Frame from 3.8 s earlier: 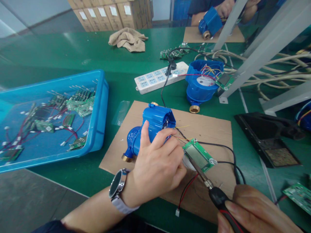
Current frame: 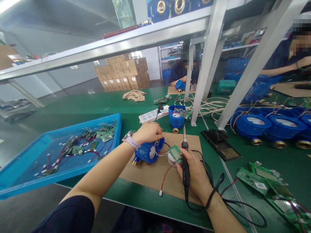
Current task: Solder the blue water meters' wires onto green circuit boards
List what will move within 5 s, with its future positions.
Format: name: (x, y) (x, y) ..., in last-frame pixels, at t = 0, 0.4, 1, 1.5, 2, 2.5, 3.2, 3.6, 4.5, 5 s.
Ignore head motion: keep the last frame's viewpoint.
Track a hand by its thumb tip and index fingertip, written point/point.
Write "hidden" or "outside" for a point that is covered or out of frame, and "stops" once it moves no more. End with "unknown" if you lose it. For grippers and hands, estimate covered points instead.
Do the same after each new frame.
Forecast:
black and red soldering iron: (185, 154) (185, 153) (173, 144) (182, 144) (184, 143) (183, 143) (182, 144) (179, 145) (179, 145) (176, 141)
blue water meter: (149, 151) (146, 146) (144, 143) (145, 143) (146, 144) (147, 145) (146, 141) (144, 142) (148, 142) (147, 140)
green circuit board with LCD: (175, 153) (175, 153) (170, 151) (175, 151) (177, 149) (177, 150) (176, 150) (173, 151) (173, 150) (169, 147)
left hand: (162, 136)/(160, 139) (155, 131)/(152, 135) (151, 130)/(150, 134) (149, 132)/(151, 134) (150, 138)/(154, 137) (154, 143)/(157, 142) (154, 142)/(156, 142) (148, 135)/(151, 134) (159, 143)/(162, 142) (160, 145)/(165, 146)
right hand: (179, 163)/(179, 149) (179, 162)/(179, 149) (169, 160)/(167, 139) (171, 158)/(176, 140) (171, 153)/(179, 138) (171, 154)/(178, 138) (170, 154)/(177, 139) (170, 157)/(173, 141) (171, 160)/(172, 140) (167, 156)/(171, 138)

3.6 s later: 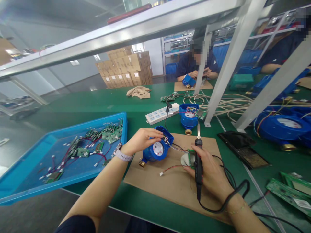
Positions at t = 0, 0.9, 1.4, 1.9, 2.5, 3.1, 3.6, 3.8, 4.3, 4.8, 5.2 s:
green circuit board with LCD: (192, 159) (191, 158) (186, 154) (185, 153) (183, 152) (181, 150) stops
left hand: (162, 140)/(164, 138) (176, 149)/(179, 148) (177, 151)/(182, 153) (177, 157)/(179, 160) (176, 154)/(177, 157) (176, 154)/(176, 158) (177, 154)/(176, 158) (177, 156)/(176, 158) (177, 156)/(175, 159) (176, 156)/(177, 159) (177, 155)/(178, 158)
right hand: (187, 165)/(192, 147) (189, 169)/(190, 146) (183, 164)/(188, 143) (186, 165)/(191, 143) (191, 160)/(191, 152) (185, 159)/(190, 154) (186, 159)/(188, 153) (186, 159)/(188, 152) (189, 159)/(192, 153) (185, 159)/(187, 153) (185, 159)/(189, 153)

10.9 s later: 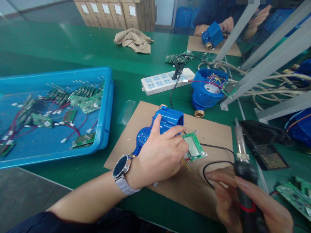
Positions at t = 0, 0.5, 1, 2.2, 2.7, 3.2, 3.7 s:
black and red soldering iron: (245, 176) (224, 165) (230, 160) (229, 156) (231, 157) (228, 156) (223, 153)
left hand: (183, 151)/(182, 152) (184, 152)/(182, 153) (191, 155)/(185, 156) (189, 151)/(188, 157) (190, 153)/(189, 157) (191, 155)/(192, 158) (186, 154)/(184, 160)
right hand: (206, 180)/(210, 175) (193, 167)/(196, 167) (201, 164)/(216, 158) (200, 162)/(215, 156) (201, 166)/(219, 158) (200, 163)/(215, 157) (197, 166)/(209, 151)

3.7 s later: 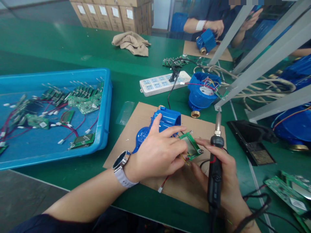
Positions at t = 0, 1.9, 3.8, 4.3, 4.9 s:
black and red soldering iron: (217, 149) hidden (208, 186) (223, 181) (242, 174)
left hand: (183, 152)/(182, 157) (181, 149)/(180, 151) stops

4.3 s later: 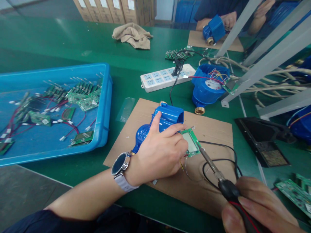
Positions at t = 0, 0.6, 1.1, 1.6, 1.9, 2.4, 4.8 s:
black and red soldering iron: (230, 186) (253, 179) (222, 171) (228, 167) (236, 159) (238, 157) (238, 170)
left hand: (184, 149)/(182, 152) (184, 149)/(182, 150) (184, 150)/(181, 150) (185, 151)/(181, 151) (190, 156)/(187, 154) (187, 154)/(185, 160) (185, 149)/(182, 150)

